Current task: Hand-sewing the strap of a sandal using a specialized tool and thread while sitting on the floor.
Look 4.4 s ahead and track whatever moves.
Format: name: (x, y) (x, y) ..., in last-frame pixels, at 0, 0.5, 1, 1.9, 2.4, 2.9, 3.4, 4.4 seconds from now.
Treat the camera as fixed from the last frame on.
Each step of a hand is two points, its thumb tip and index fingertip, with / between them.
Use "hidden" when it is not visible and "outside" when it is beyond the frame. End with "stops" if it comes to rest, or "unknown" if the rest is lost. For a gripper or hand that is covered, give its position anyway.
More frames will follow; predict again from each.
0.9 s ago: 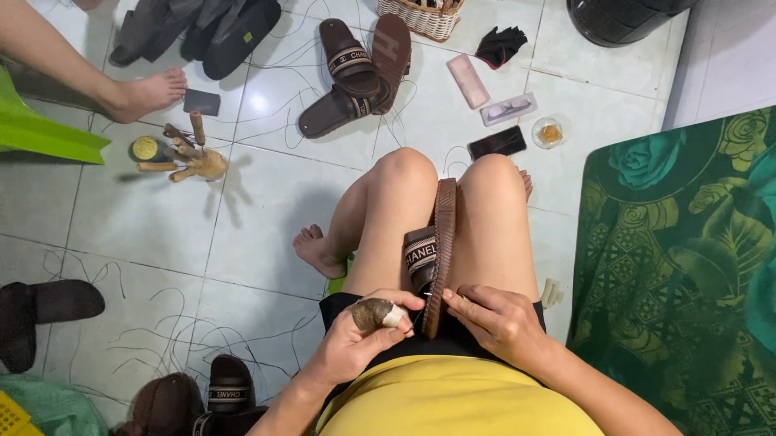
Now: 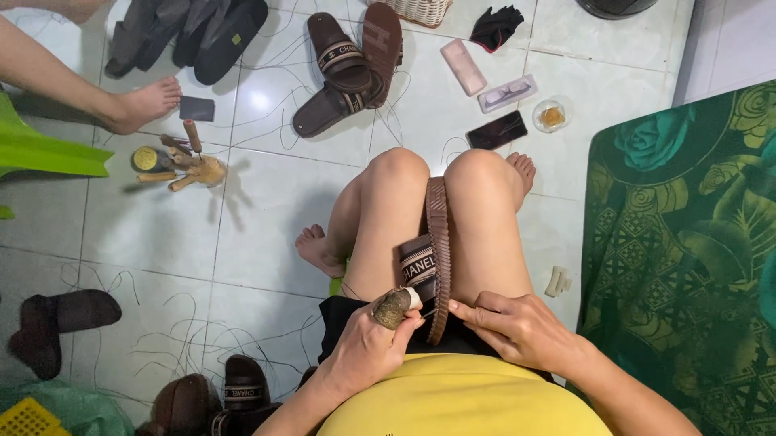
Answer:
brown Chanel slide sandal: (433, 260) (432, 244) (433, 236) (440, 236) stops
wooden-handled sewing awl: (456, 309) (489, 314) (496, 303) (492, 290) (506, 289) (513, 293) (499, 281) (493, 280)
dark sewing thread: hidden (461, 303) (465, 300) (466, 288) (469, 287) (472, 288) (466, 287) (461, 285)
left hand: (420, 320)/(416, 313) (447, 314)/(443, 289) (463, 300)/(447, 294) (461, 293)/(450, 286) (453, 287)/(450, 284) (455, 287)/(452, 287) (460, 285)/(456, 280) (455, 281)/(451, 276)
right hand: (476, 323)/(452, 303) (516, 330)/(488, 308) (471, 310)/(474, 299) (464, 290)/(466, 291) (492, 291)/(489, 281) (489, 294)/(487, 289) (471, 281)/(477, 285) (465, 283)/(467, 283)

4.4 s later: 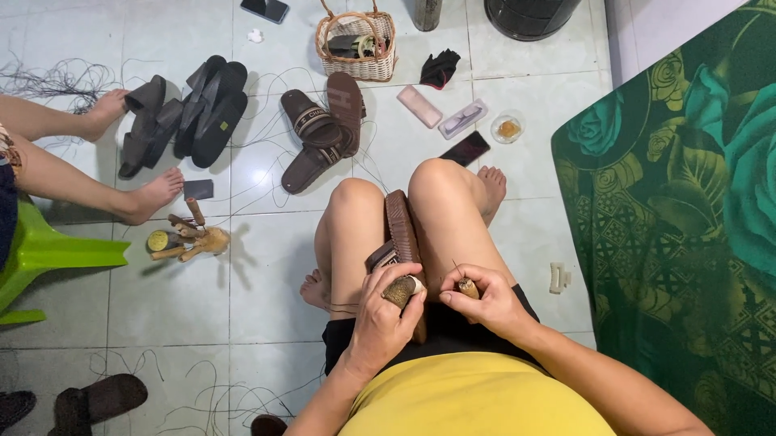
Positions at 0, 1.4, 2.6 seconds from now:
left hand: (421, 289)/(418, 286) (419, 291)/(416, 288) (427, 294)/(376, 232)
right hand: (442, 294)/(445, 295) (466, 291)/(456, 282) (661, 244)/(676, 184)

